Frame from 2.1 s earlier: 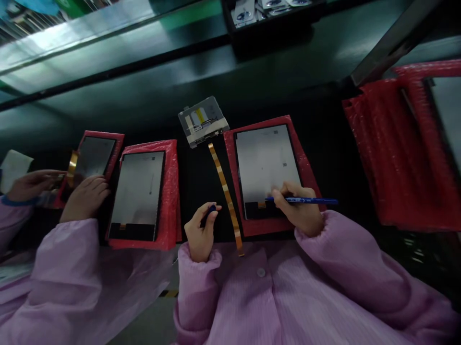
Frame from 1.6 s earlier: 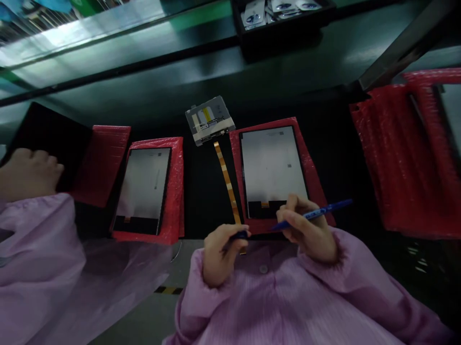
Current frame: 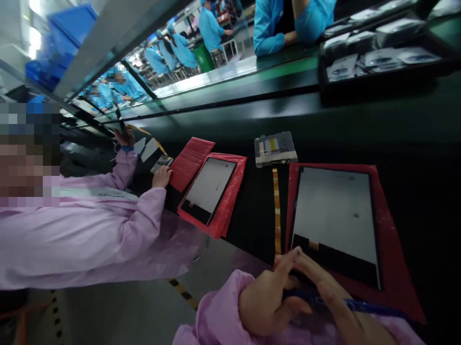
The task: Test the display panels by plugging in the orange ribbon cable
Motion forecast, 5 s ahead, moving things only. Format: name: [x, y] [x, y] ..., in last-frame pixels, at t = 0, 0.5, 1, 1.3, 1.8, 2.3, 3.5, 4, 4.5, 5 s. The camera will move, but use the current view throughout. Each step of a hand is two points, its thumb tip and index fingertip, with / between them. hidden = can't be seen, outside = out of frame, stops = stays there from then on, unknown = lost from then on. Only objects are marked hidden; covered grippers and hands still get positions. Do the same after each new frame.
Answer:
blue marker pen: [346, 305] [266, 219] [245, 205] stops
orange ribbon cable: [277, 216] [277, 216] [277, 216] [279, 225] [299, 198] [270, 205] [299, 198] [290, 204] stops
left hand: [312, 306]/[298, 246] [259, 234]/[260, 217] [255, 235]/[256, 226] [275, 275]/[273, 287] [300, 240]/[300, 244] [304, 239]/[303, 237] [306, 273]/[312, 260] [298, 280]/[306, 272] [299, 276]/[305, 272] [309, 282]/[310, 267]

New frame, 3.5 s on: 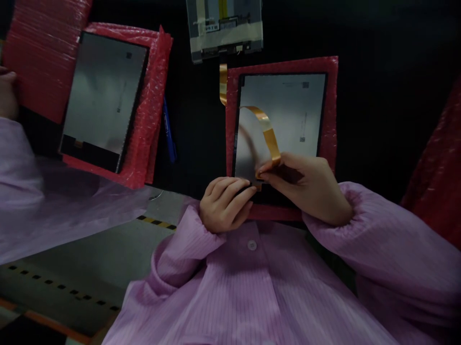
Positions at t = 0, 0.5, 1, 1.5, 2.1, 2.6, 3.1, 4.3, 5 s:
orange ribbon cable: [252, 110] [239, 122] [238, 121] [237, 127] [239, 130] stops
silver-backed display panel: [281, 131] [281, 131] [281, 131] [281, 131] [281, 131] [281, 131] [281, 131] [281, 131] [279, 145]
left hand: [248, 202]/[256, 190] [240, 207]/[249, 200] [242, 204]/[248, 200] [250, 210]/[253, 196] [250, 208]/[255, 191] [219, 188]/[231, 173] [192, 40]/[193, 17] [195, 42]/[199, 29] [232, 188]/[246, 166]
right hand: [263, 175]/[262, 173] [259, 183]/[259, 184] [259, 185]/[255, 185] [262, 186]/[257, 191] [263, 184]/[263, 192] [312, 127]/[299, 122] [320, 113]/[309, 107] [319, 119]/[311, 108] [317, 183]/[322, 157]

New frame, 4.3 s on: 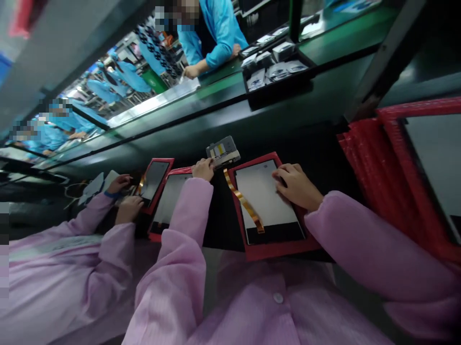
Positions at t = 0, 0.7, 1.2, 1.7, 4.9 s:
silver-backed display panel: [267, 199] [265, 199] [217, 202] [221, 201] [222, 201]
left hand: [212, 166]/[213, 160] [244, 234]/[248, 216] [185, 218]/[203, 208] [212, 206]/[213, 188] [206, 168]/[212, 159]
right hand: [277, 181]/[272, 176] [288, 216]/[291, 200] [209, 238]/[211, 207] [205, 266]/[207, 213] [219, 256]/[213, 218]

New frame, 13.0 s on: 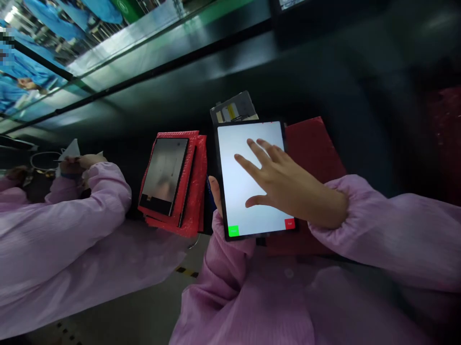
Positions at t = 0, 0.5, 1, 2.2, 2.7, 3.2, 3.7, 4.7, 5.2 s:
orange ribbon cable: hidden hidden hidden [253, 154] [246, 188] [262, 182] [267, 179] [272, 170] [268, 176]
silver-backed display panel: hidden [258, 181] [297, 185] [302, 192] [333, 192] [311, 189] [306, 185] stops
right hand: [247, 200]/[238, 158] [278, 151]/[247, 140] [308, 122]/[269, 126] [298, 128]/[273, 138] [336, 122]/[311, 114] [334, 150]/[322, 140] [352, 164]/[346, 149] [295, 217]/[292, 219] [324, 213]/[322, 209]

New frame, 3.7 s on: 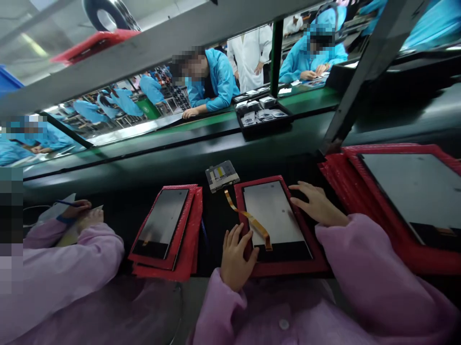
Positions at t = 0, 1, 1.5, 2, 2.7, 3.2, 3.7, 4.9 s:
orange ribbon cable: [247, 216] [250, 209] [247, 212] [240, 212] [218, 215] [227, 218] [239, 234] [239, 234]
silver-backed display panel: [274, 219] [274, 219] [274, 219] [274, 219] [344, 208] [429, 193] hidden hidden
red bubble-wrap sleeve: [279, 225] [279, 225] [279, 225] [273, 222] [342, 212] [428, 200] hidden hidden
left hand: [255, 247]/[253, 231] [258, 248]/[253, 231] [265, 248]/[258, 232] [261, 229]/[260, 230] [243, 230]/[248, 229] [251, 235]/[258, 239] [170, 265]/[175, 269] [170, 260]/[172, 273]
right hand: [290, 199]/[286, 191] [271, 245]/[271, 249] [286, 235]/[287, 235] [306, 231]/[306, 237] unknown

